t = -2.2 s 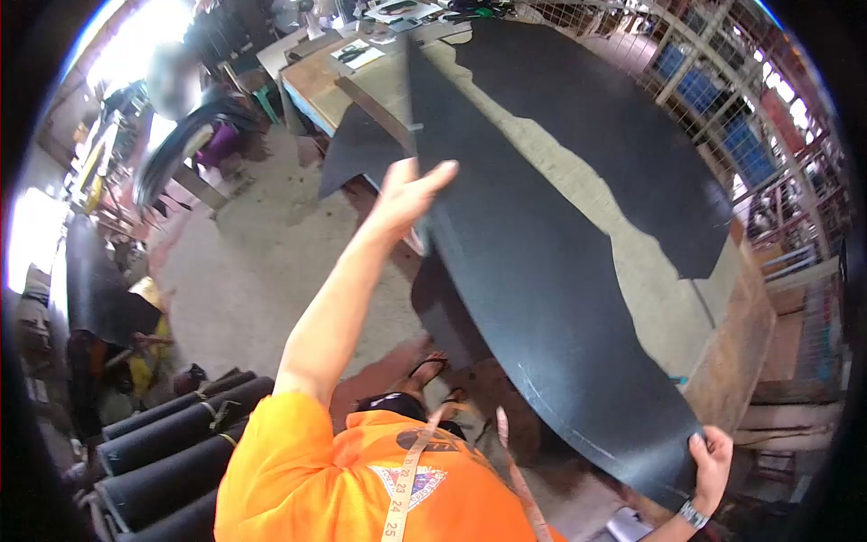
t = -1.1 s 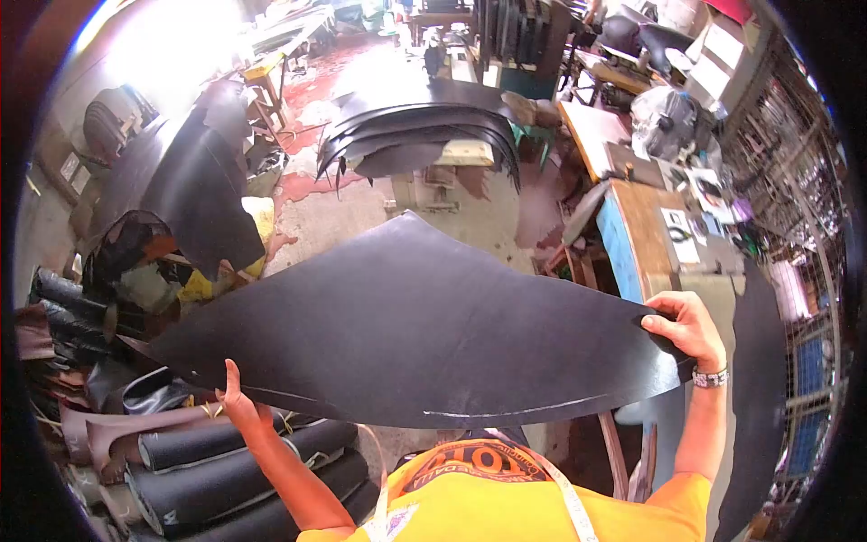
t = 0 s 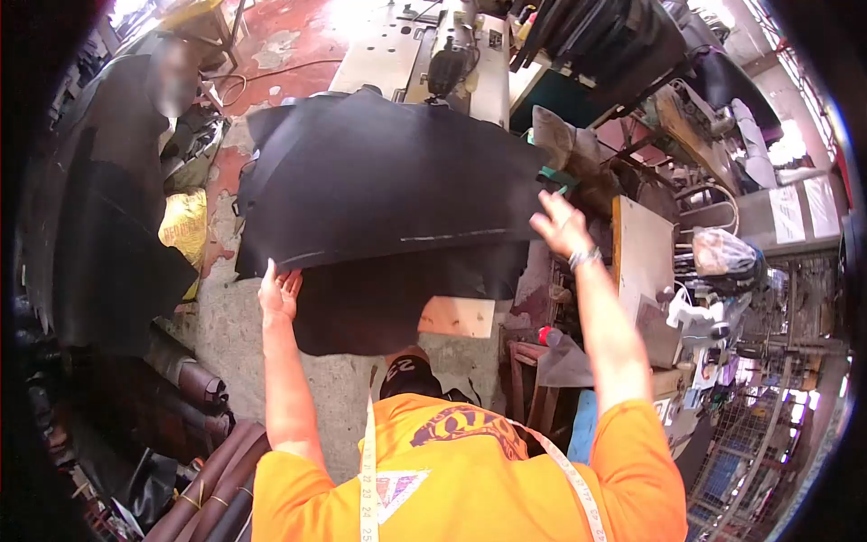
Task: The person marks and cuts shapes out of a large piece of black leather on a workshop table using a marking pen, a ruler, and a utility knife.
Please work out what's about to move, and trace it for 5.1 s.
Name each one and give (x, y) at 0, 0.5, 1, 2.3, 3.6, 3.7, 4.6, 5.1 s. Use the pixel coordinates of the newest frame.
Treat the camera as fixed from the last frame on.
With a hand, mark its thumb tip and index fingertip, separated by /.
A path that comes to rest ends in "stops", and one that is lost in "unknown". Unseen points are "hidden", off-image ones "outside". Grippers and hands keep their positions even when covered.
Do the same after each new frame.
tapered black leather piece with chalk line: (386, 190) (410, 183) (420, 161) stops
left hand: (269, 258)/(282, 263) (283, 232)/(279, 250) (507, 381)/(495, 378) outside outside outside outside outside
right hand: (533, 221)/(542, 192) (522, 237)/(539, 224) (461, 481)/(459, 481) outside outside outside outside outside

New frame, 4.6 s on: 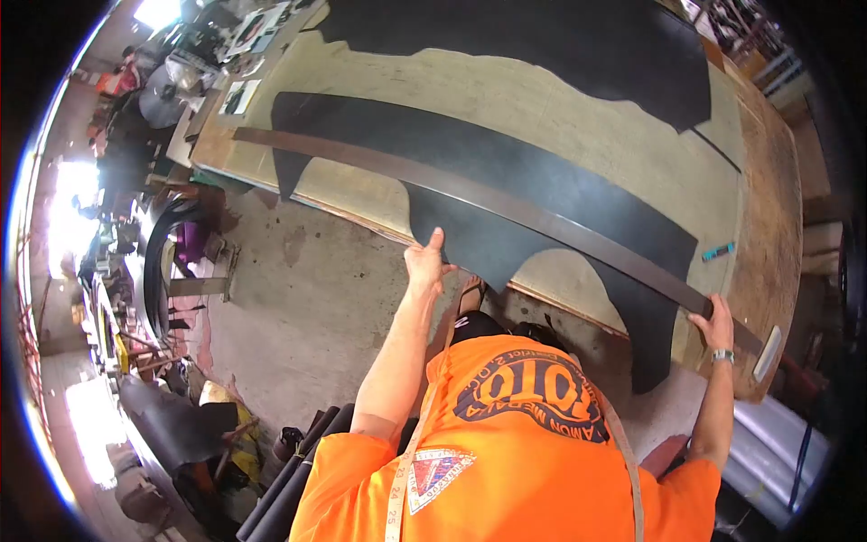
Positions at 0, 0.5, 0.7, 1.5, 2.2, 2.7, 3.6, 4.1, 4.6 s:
long black leather piece with scalloped edge: (494, 183) (487, 189) (484, 188) (489, 194) (479, 210) stops
long metal ruler: (494, 202) (529, 222) (495, 211) (499, 215) (381, 169) stops
measuring tape: (402, 481) (402, 481) (402, 481) (402, 481) (218, 224) (609, 440) (407, 187) (372, 171) (384, 185)
left hand: (438, 228)/(435, 238) (442, 219)/(439, 224) (438, 219)/(438, 234) (438, 215)/(436, 236) (168, 296)/(226, 276) (718, 201)/(652, 199) (291, 149)/(289, 153) (273, 133)/(264, 132) (270, 138)/(264, 144)
right hand: (692, 315)/(707, 293) (691, 320)/(707, 304) (690, 318)/(706, 303) (685, 315)/(703, 301) (733, 307)/(739, 289) (825, 221)/(725, 199) (540, 210)/(552, 219) (478, 177)/(487, 185) (468, 162)/(478, 171)

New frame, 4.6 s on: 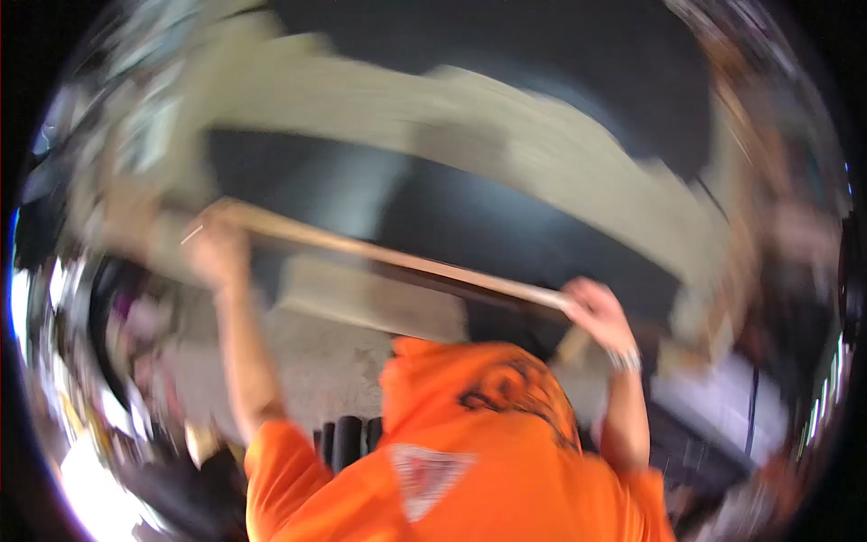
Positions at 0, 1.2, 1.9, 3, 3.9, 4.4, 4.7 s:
long black leather piece with scalloped edge: (454, 237) (454, 237) (454, 237) (476, 206) (470, 221) (468, 211) (471, 214)
measuring tape: (400, 259) (552, 299) hidden (562, 524) stops
left hand: (225, 219)/(217, 226) (227, 194)/(209, 197) unknown
right hand: (565, 307)/(566, 305) (678, 338)/(682, 338) (733, 444)/(739, 424) (660, 351)/(663, 360) (657, 357)/(659, 366) stops

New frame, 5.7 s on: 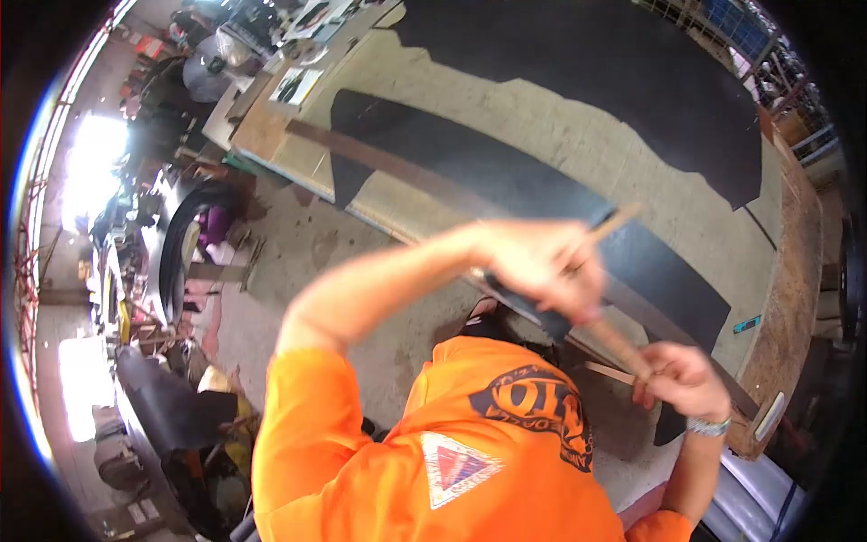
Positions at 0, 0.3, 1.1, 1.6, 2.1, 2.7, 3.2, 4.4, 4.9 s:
long black leather piece with scalloped edge: (542, 210) (542, 210) (542, 210) (542, 210) (542, 210) (542, 210) (542, 210) (526, 221) (524, 223)
measuring tape: (610, 339) (526, 244) (428, 179) (435, 182) (534, 238) (586, 272) (588, 270) (522, 259) (522, 259)
left hand: (593, 326)/(576, 325) (443, 201)/(435, 203) (334, 130)/(325, 131) (334, 132)/(329, 129) (335, 129)/(327, 128) (340, 130)/(329, 128) (345, 130)/(332, 128) (342, 159)/(315, 175) (339, 163)/(331, 185)
right hand: (655, 381)/(635, 357) (620, 280)/(623, 293) (535, 209)/(540, 218) (530, 209)/(537, 217) (633, 282)/(637, 290) (715, 363)/(719, 367) (728, 373)/(740, 376) (695, 373)/(705, 377) (695, 373)/(706, 376)

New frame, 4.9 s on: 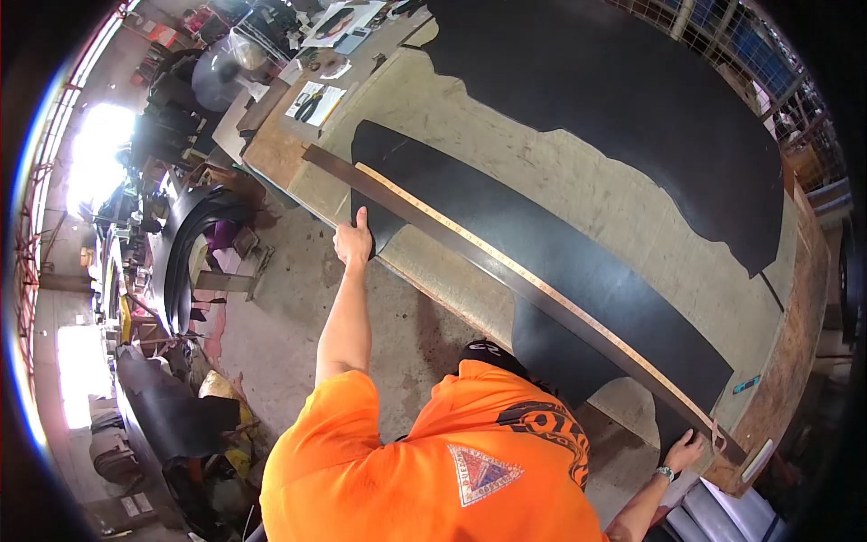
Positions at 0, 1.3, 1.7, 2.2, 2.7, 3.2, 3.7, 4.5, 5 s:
long black leather piece with scalloped edge: (549, 278) (540, 293) stops
long metal ruler: (528, 291) (528, 291) (589, 332) (519, 284) (478, 254) (478, 254) (523, 318) stops
measuring tape: (535, 280) (535, 280) (535, 280) (525, 282) (511, 259) (495, 244) (597, 318) (625, 336) (603, 324)
left hand: (364, 209)/(354, 229) (361, 204)/(337, 226) (519, 262)/(502, 232) (394, 188)/(374, 171) (386, 174)/(364, 161) (384, 175)/(362, 163) (387, 170)/(366, 166) (385, 170)/(360, 164) (383, 183)/(376, 172)
right hand: (692, 430)/(702, 432) (691, 436)/(691, 439) (675, 384)/(685, 370) (669, 378)/(672, 377) (662, 369)/(667, 369) (673, 367)/(675, 367) (705, 415)/(707, 422) (716, 415)/(717, 420) (713, 419)/(718, 422)

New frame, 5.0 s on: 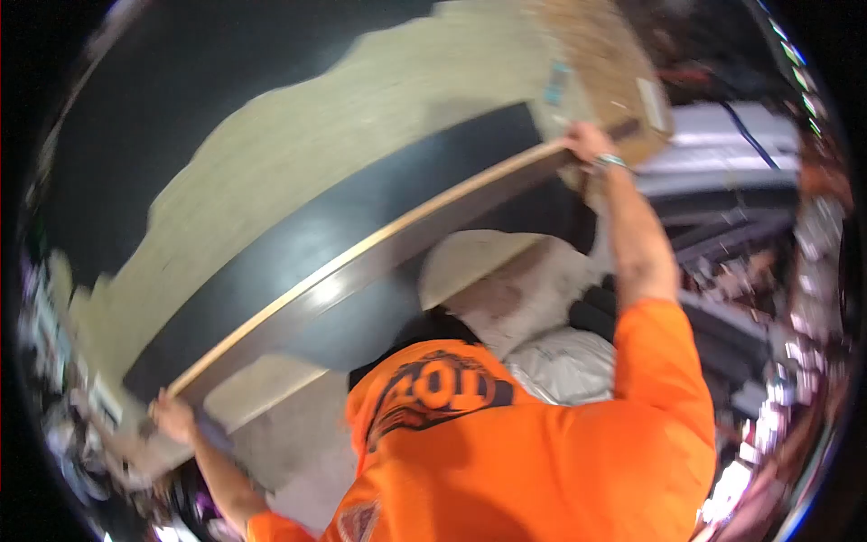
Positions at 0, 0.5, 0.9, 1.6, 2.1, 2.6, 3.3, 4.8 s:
measuring tape: (352, 252) (285, 288) (303, 277) (502, 234) (583, 283) (620, 286) (660, 289) (660, 289)
left hand: (169, 392)/(160, 393) (160, 393)/(155, 404) (164, 388)/(163, 395) (402, 306)/(376, 257) (516, 345)/(492, 331) unknown
right hand: (564, 142)/(573, 136) (579, 135)/(586, 139) (625, 154)/(629, 151) unknown

